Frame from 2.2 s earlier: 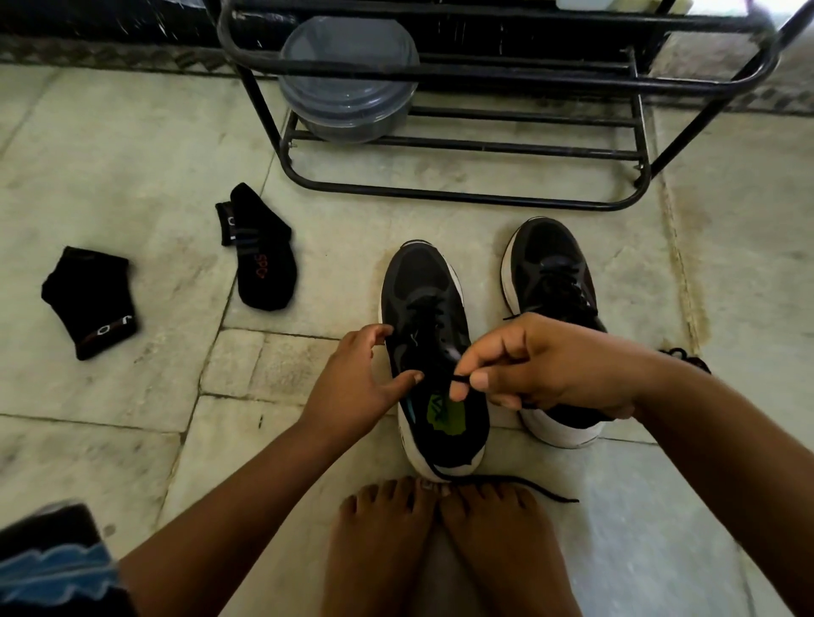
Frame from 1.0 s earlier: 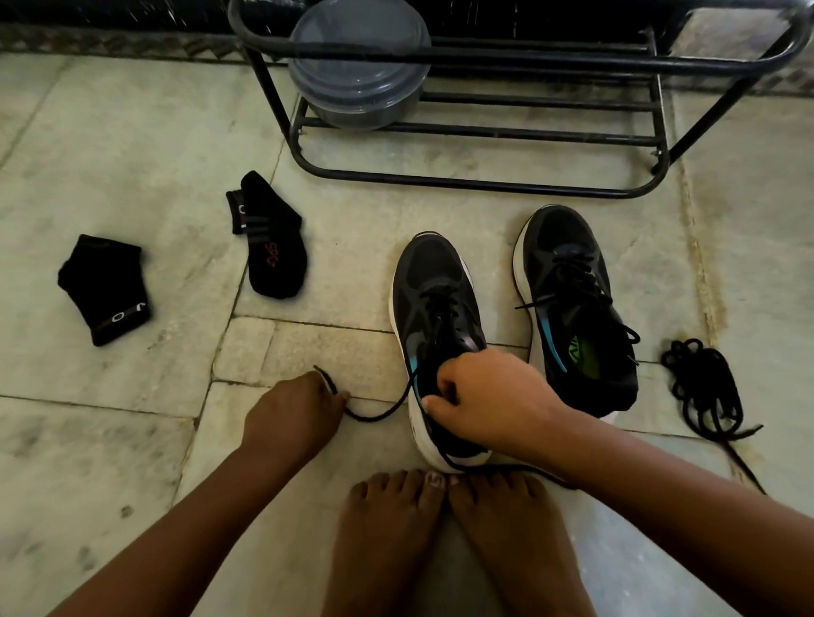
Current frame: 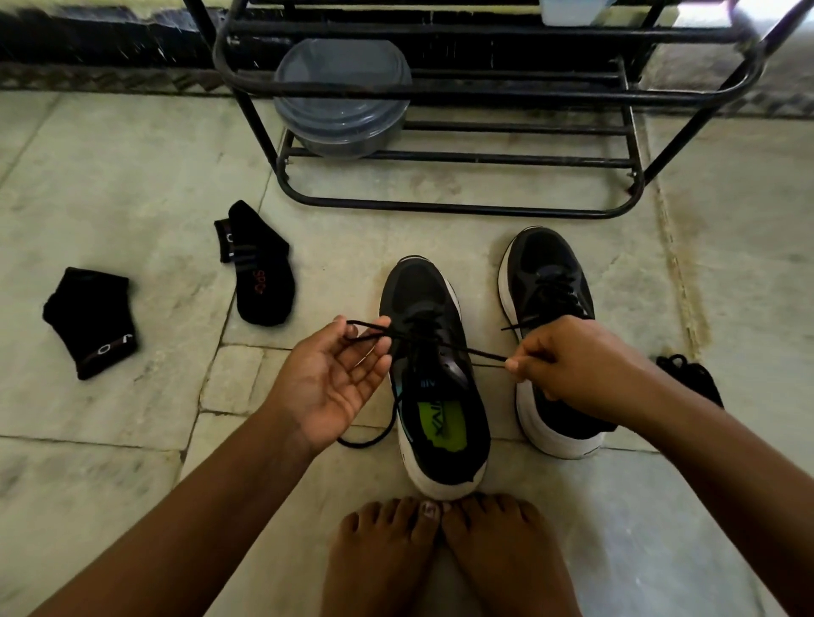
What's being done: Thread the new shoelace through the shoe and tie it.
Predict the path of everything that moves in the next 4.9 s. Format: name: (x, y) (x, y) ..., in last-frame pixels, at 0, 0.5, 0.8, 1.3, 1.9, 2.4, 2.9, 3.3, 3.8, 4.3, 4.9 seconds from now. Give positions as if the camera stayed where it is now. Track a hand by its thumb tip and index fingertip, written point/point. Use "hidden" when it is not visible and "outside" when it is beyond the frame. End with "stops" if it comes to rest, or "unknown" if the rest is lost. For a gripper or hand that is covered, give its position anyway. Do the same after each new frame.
black shoelace: (432, 341) (424, 317) (441, 319) (445, 317) (448, 318) (446, 319) (445, 318) (444, 319) (442, 327) stops
left hand: (351, 315)/(360, 330) (367, 293)/(376, 284) (415, 332)/(423, 326) (432, 360)/(435, 356) (423, 356)/(439, 338) (443, 355)/(437, 336) (447, 356)/(439, 338) (445, 354)/(441, 339) (445, 355)/(439, 343) (446, 354)/(441, 346) (447, 326)/(443, 340)
right hand: (501, 352)/(512, 378) (503, 330)/(519, 352) (478, 332)/(471, 336) (460, 333)/(451, 335) (454, 337)/(448, 342) (452, 332)/(447, 343) (457, 329)/(451, 340) (449, 333)/(444, 344) (455, 347)/(452, 342) (446, 360)/(445, 332) (470, 376)/(462, 342)

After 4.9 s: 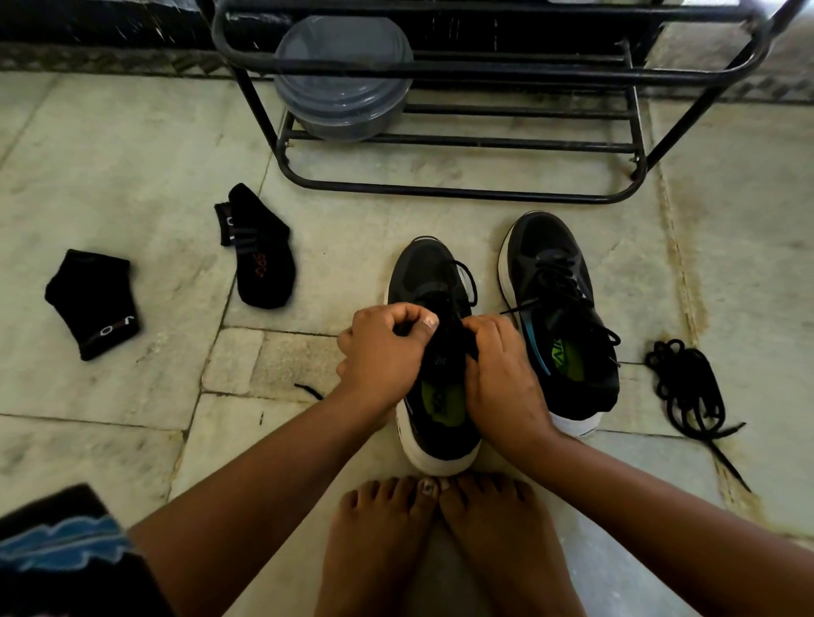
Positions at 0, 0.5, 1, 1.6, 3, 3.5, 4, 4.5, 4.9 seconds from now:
black shoelace: (444, 312) (444, 313) (446, 312) (442, 314) (435, 316) (412, 339) (419, 318) (407, 346) (388, 340)
left hand: (447, 306)/(443, 321) (450, 340)/(448, 328) (455, 338)/(448, 334) (447, 338)/(446, 335) (406, 310)/(414, 319) (332, 284)/(340, 287) (365, 280)/(398, 300) (419, 507)/(422, 518) (321, 381)/(333, 370)

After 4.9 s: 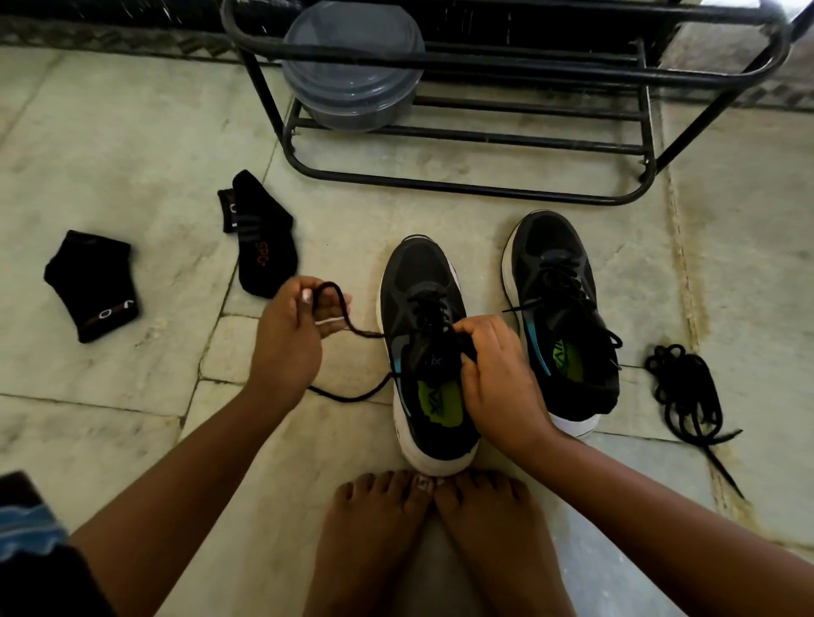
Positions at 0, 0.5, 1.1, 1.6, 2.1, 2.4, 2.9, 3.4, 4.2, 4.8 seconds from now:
black shoelace: (388, 335) (391, 316) (397, 313) (415, 328) (398, 335) (399, 338) (401, 350) (416, 332) (430, 336) (430, 332)
left hand: (319, 374)/(332, 362) (313, 309)/(342, 276) (365, 302)/(372, 276) (394, 343)/(413, 343) (349, 262)/(352, 253) (397, 489)/(407, 495) (300, 253)/(312, 255) (402, 323)/(409, 314) (423, 338)/(426, 335) (431, 349)/(428, 330)
right hand: (469, 357)/(454, 326) (469, 359)/(457, 324) (467, 358)/(457, 324) (465, 361)/(457, 326) (441, 330)/(433, 320) (449, 344)/(441, 340) (447, 355)/(435, 344) (446, 377)/(442, 365) (443, 357)/(430, 350) (433, 351)/(440, 332)

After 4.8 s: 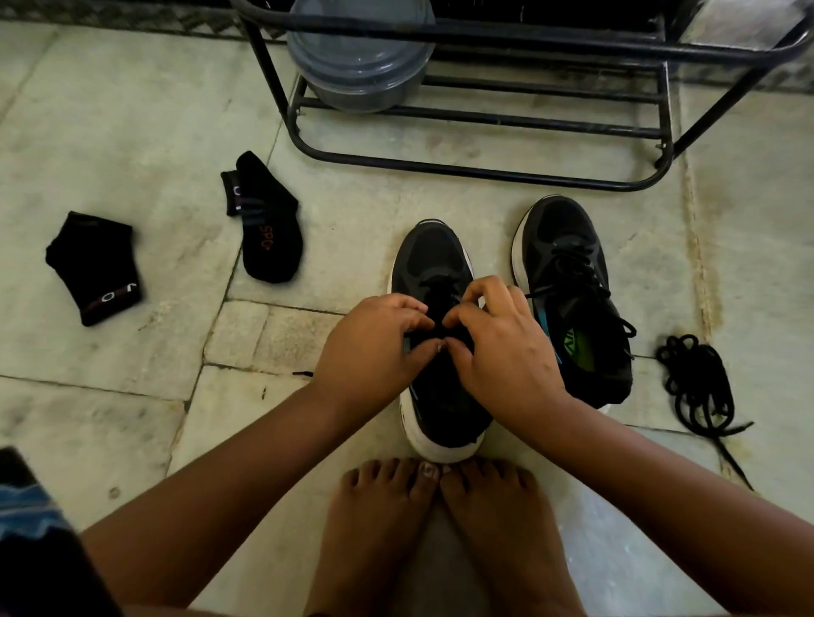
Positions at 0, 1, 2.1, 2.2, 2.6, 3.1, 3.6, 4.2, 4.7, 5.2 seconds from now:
black shoelace: (439, 318) (454, 330) (442, 353) (438, 359) (471, 423) (465, 386) (450, 332) (453, 331) (456, 301) (448, 310)
left hand: (440, 335)/(437, 316) (433, 335)/(397, 293) (401, 326)/(411, 358) (423, 366)/(432, 395) (466, 436)/(463, 449) (450, 335)/(453, 328) (406, 307)/(397, 351) (371, 349)/(359, 358) (420, 260)/(430, 278) (384, 241)/(390, 245)
right hand: (442, 337)/(449, 318) (504, 292)/(503, 302) (461, 438)/(463, 435) (472, 370)/(477, 378) (450, 384)/(444, 401) (451, 403)/(450, 418) (506, 335)/(501, 364) (515, 318)/(510, 331) (526, 316)/(510, 329) (494, 350)/(502, 363)

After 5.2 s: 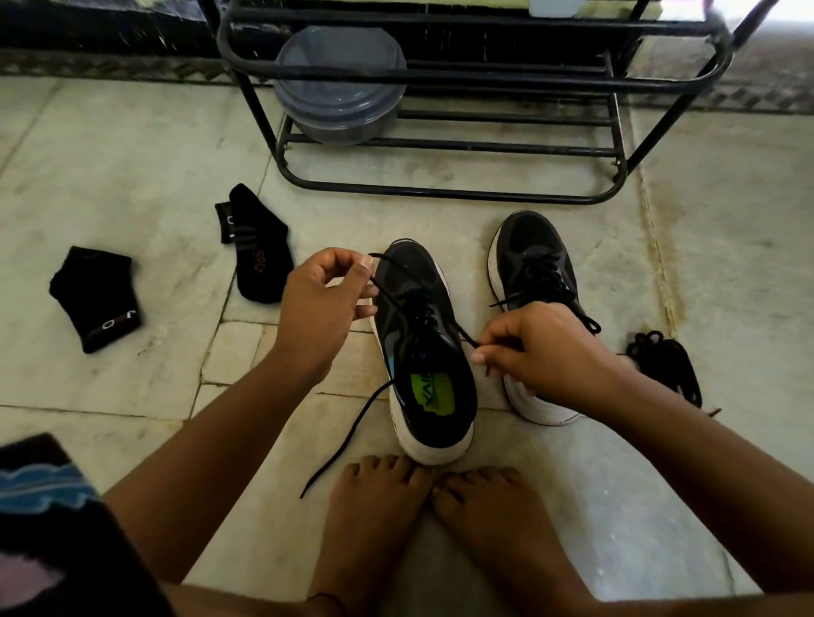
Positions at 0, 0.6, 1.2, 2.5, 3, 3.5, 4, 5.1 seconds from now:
black sneaker with white sole: (424, 350) (427, 351) (427, 350) (424, 346) (420, 347) (415, 346) (446, 352) (446, 352)
black shoelace: (426, 315) (438, 312) (434, 312) (425, 320) (397, 356) (412, 344) (420, 341) (454, 350)
left hand: (366, 256)/(371, 260) (432, 326)/(433, 311) (430, 353)/(428, 352) (367, 321)/(364, 319) (275, 354)/(278, 360) (400, 349)/(404, 337) (409, 347)/(410, 351) (456, 376)/(460, 366)
right hand: (469, 349)/(478, 361) (455, 317)/(452, 324) (434, 332)/(441, 332) (458, 353)/(455, 339) (454, 356)/(448, 337) (416, 352)/(442, 377) (418, 360)/(424, 377) (457, 368)/(459, 365)

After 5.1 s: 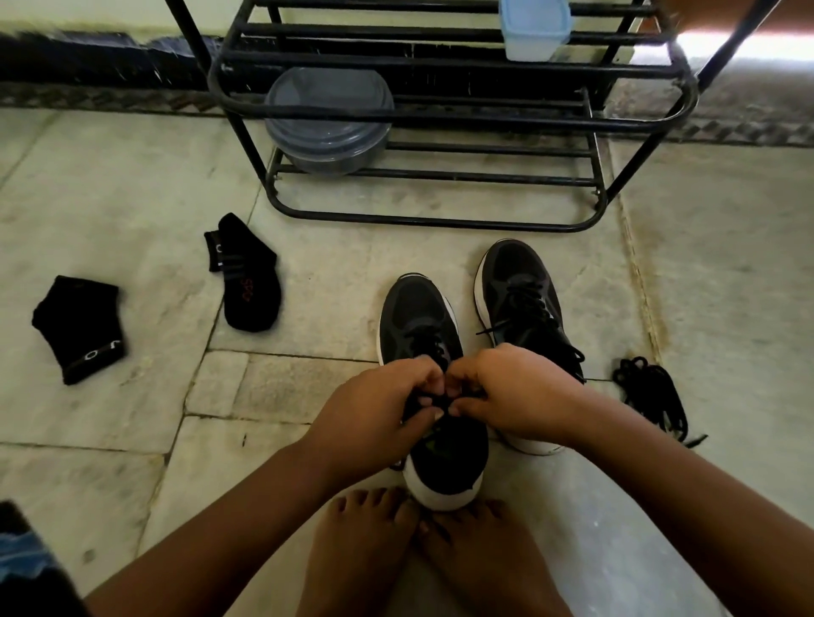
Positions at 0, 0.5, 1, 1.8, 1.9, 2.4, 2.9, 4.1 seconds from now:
black shoelace: (439, 382) (422, 361) (430, 360) (430, 373) (430, 373) (429, 375) (433, 359) (438, 365)
left hand: (440, 408)/(444, 398) (390, 379)/(414, 334) (422, 370)/(435, 361) (400, 373)/(409, 368) (400, 375)/(410, 368) (381, 377)/(404, 375) (374, 329)/(393, 343) (418, 369)/(419, 356)
right hand: (442, 399)/(444, 397) (434, 379)/(442, 382) (433, 372)/(437, 378) (464, 365)/(467, 329) (444, 390)/(453, 359) (477, 371)/(475, 386) (482, 315)/(474, 349) (454, 338)/(442, 327)

